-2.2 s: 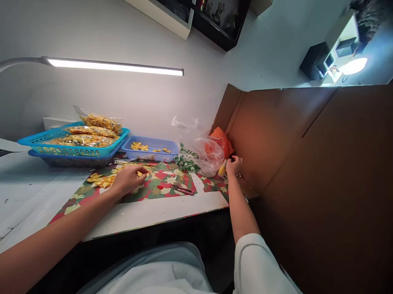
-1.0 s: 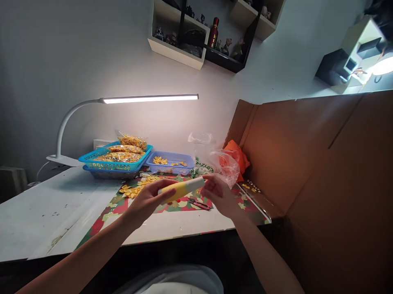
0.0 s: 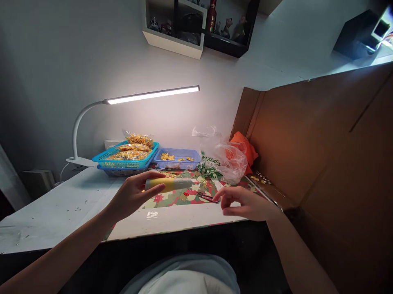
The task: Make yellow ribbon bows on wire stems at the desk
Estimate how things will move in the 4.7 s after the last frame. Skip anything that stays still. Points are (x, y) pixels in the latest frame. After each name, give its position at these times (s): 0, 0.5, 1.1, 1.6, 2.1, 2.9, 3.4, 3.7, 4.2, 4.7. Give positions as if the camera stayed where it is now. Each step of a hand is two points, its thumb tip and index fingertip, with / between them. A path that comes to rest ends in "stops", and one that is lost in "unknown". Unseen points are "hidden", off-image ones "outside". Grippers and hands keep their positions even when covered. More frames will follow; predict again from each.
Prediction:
yellow thread spool: (168, 185) (168, 184) (166, 191) (165, 195) (164, 198) (165, 191) (164, 186) (165, 188) (164, 184) (158, 177)
left hand: (167, 185)/(167, 179) (167, 185)/(166, 178) (163, 195)/(163, 184) (160, 201)/(162, 190) (157, 206)/(160, 191) (163, 196)/(159, 184) (162, 190)/(158, 180) (166, 191)/(161, 181) (163, 187)/(159, 178) (155, 181)/(153, 171)
right hand: (222, 213)/(214, 204) (188, 194)/(188, 208) (216, 175)/(217, 186) (218, 181)/(220, 192) (193, 206)/(196, 200) (187, 203)/(187, 206) (182, 199)/(186, 192) (183, 195)/(183, 198) (176, 235)/(180, 235) (190, 272)/(191, 269)

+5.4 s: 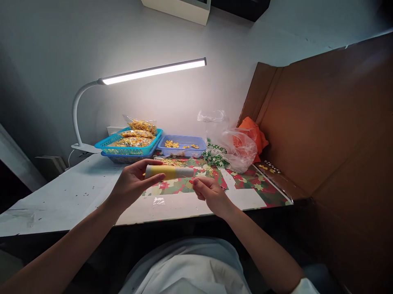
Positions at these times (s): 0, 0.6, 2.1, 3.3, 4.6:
yellow thread spool: (169, 172) (160, 174) (163, 183) (182, 184) (230, 167)
left hand: (167, 175)/(163, 165) (154, 174)/(153, 164) (159, 184)/(157, 175) (173, 178)/(174, 176) (113, 153)/(109, 158)
right hand: (194, 178)/(202, 193) (206, 212)/(214, 220) (216, 166)/(213, 172) (189, 182)/(193, 192) (237, 165)/(239, 172)

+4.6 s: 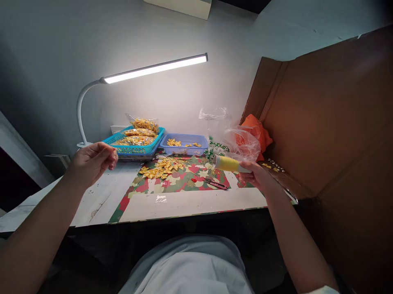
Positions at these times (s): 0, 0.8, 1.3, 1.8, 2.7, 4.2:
yellow thread spool: (232, 165) (237, 167) (217, 158) (212, 177) (228, 173) (215, 161)
right hand: (239, 163)/(242, 170) (244, 164)/(248, 170) (226, 156)/(229, 162) (221, 172)/(224, 176) (236, 168)/(236, 173) (222, 158)/(229, 165)

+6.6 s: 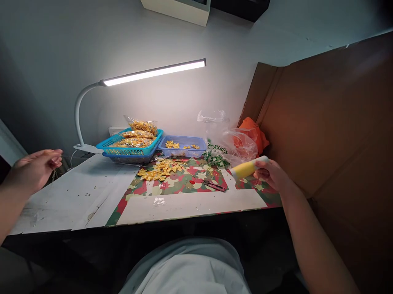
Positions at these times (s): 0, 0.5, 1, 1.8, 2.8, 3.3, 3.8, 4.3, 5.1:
yellow thread spool: (248, 168) (236, 163) (220, 149) (227, 164) (229, 174) stops
right hand: (254, 161)/(258, 166) (234, 155)/(240, 160) (217, 141)/(226, 146) (225, 155)/(234, 161) (234, 174)/(237, 173) (230, 173)/(231, 163) (227, 175)/(232, 162) (233, 176)/(231, 172) (225, 174)/(220, 173)

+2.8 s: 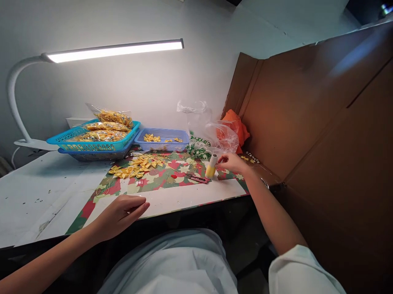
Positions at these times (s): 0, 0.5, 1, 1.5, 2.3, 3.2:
small dark thread snips: (198, 179) (198, 179) (198, 179) (198, 179) (198, 179) (224, 166)
left hand: (147, 204)/(130, 217) (147, 203)/(130, 213) (145, 202)/(127, 212) (145, 200)/(139, 213) (164, 192)/(158, 203) (167, 185)/(160, 197)
right hand: (216, 166)/(219, 165) (212, 166)/(213, 155) (209, 168)/(214, 155) (215, 169)/(213, 165) (206, 167)/(202, 166) (223, 165)/(221, 170)

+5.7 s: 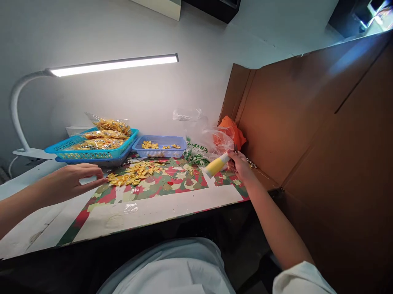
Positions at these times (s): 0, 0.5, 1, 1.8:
yellow thread spool: (218, 164) (216, 154) (210, 163) (208, 163)
small dark thread snips: (236, 152) (233, 150) (230, 149) (220, 148)
right hand: (227, 149)/(229, 156) (227, 145)/(233, 155) (217, 149)/(223, 153) (210, 148)/(221, 153)

